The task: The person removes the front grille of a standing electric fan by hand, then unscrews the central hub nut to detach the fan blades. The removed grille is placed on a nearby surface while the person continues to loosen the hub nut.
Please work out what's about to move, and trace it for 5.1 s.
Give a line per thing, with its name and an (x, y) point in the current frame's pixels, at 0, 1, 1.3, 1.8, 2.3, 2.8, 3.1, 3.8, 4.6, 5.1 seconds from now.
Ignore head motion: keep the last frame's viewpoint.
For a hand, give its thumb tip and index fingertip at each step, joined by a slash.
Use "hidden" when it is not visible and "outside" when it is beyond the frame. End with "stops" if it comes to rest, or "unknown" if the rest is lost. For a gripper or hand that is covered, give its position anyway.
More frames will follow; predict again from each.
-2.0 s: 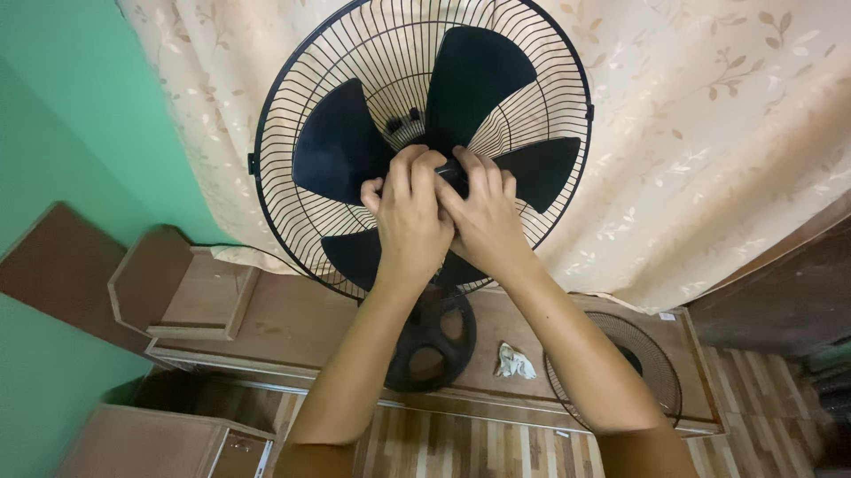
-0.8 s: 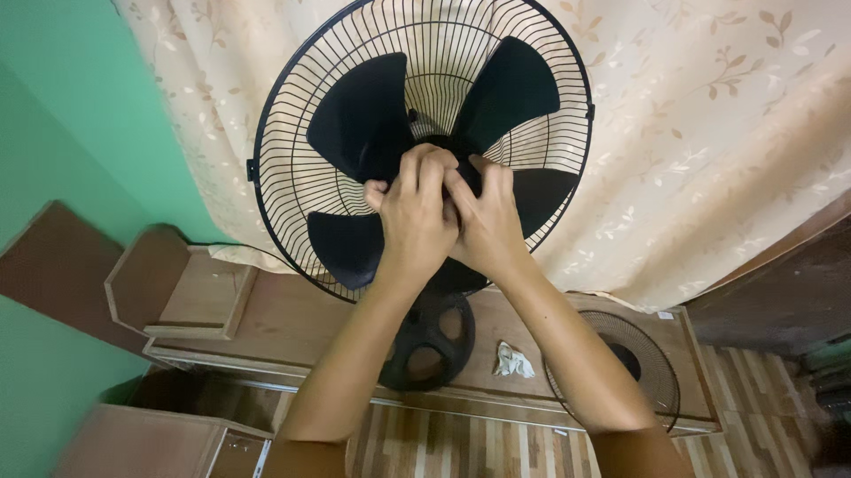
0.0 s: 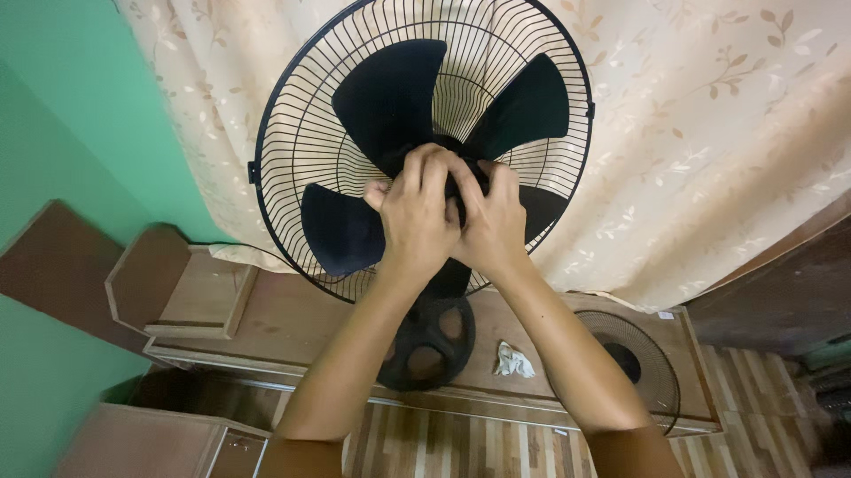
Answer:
left hand: (445, 200)/(447, 160) (437, 192)/(439, 160) (427, 186)/(430, 156) (432, 182)/(428, 153) (428, 186)/(429, 158) (430, 184)/(428, 160) (434, 194)/(428, 160) (439, 194)/(430, 156) (434, 178)/(424, 145) (431, 180)/(429, 148)
right hand: (447, 208)/(451, 160) (435, 237)/(446, 160) (433, 203)/(423, 161) (428, 215)/(424, 162) (431, 216)/(424, 163) (435, 216)/(425, 163) (438, 205)/(435, 156) (437, 216)/(471, 151) (438, 218)/(424, 157) (439, 215)/(422, 158)

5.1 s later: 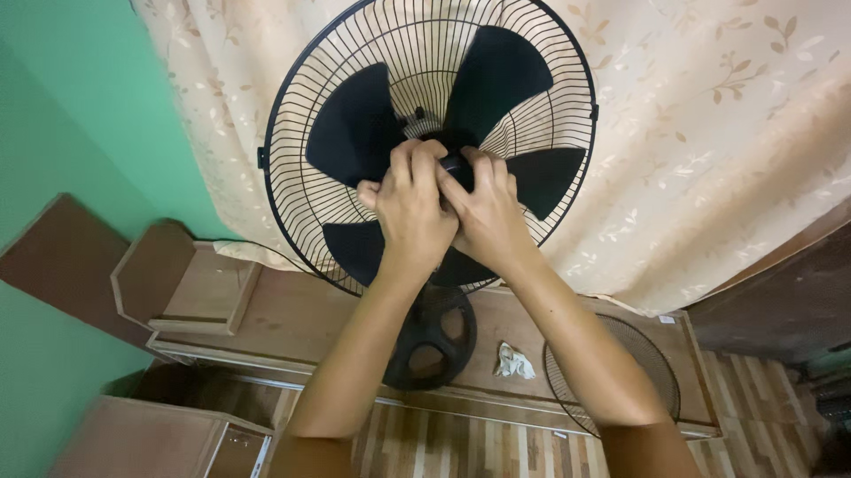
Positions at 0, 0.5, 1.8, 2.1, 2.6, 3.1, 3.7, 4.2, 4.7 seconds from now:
black standing fan with rear wire cage: (428, 146) (428, 146) (428, 146) (428, 146) (428, 146) (428, 146) (428, 146) (428, 146) (411, 149)
left hand: (439, 182)/(438, 150) (441, 183)/(437, 157) (445, 194)/(441, 156) (444, 191)/(450, 162) (445, 194)/(452, 163) (442, 201)/(440, 156) (436, 184)/(431, 152) (445, 196)/(434, 153) (453, 203)/(445, 164)
right hand: (445, 217)/(430, 160) (449, 216)/(433, 160) (449, 207)/(448, 154) (444, 206)/(456, 156) (446, 201)/(468, 152) (434, 231)/(451, 151) (440, 207)/(437, 157) (443, 204)/(443, 153) (453, 203)/(464, 146)

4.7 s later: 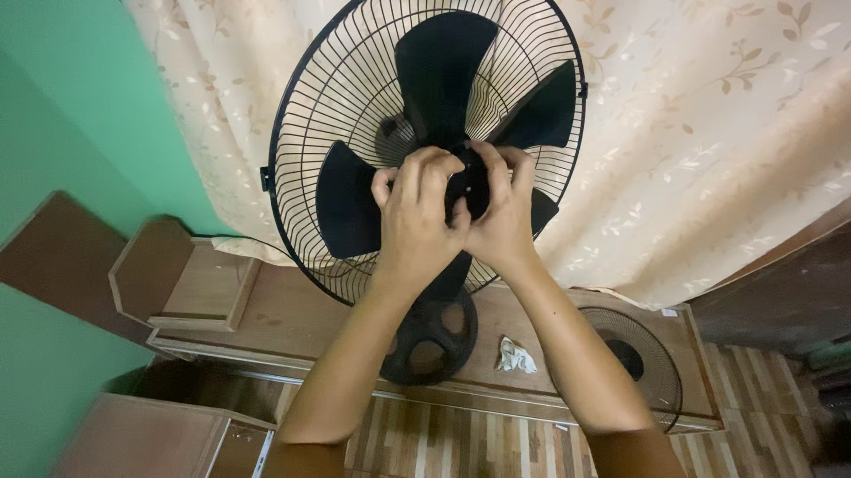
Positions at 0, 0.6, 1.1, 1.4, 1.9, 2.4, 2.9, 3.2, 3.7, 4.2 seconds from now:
black fan blade assembly: (459, 181) (477, 173) (476, 176) (472, 177) (473, 179) (488, 177) (496, 179) (501, 176) (505, 180) (493, 180)
black standing fan with rear wire cage: (425, 146) (440, 141) (444, 141) (441, 143) (444, 144) (455, 148) (464, 145) (462, 146) (465, 148) (452, 150)
left hand: (462, 202)/(456, 162) (469, 210)/(466, 170) (455, 192)/(455, 131) (479, 141)/(451, 43) (440, 110)/(409, 10) (464, 141)/(422, 43) (457, 145)/(428, 61) (455, 147)/(422, 65) (464, 150)/(418, 59) (428, 119)/(430, 20)
right hand: (462, 202)/(475, 144) (464, 202)/(490, 132) (458, 212)/(487, 139) (463, 221)/(483, 140) (464, 221)/(484, 140) (478, 221)/(505, 137) (480, 224)/(511, 138) (474, 216)/(524, 140) (482, 223)/(521, 141) (473, 224)/(505, 140)

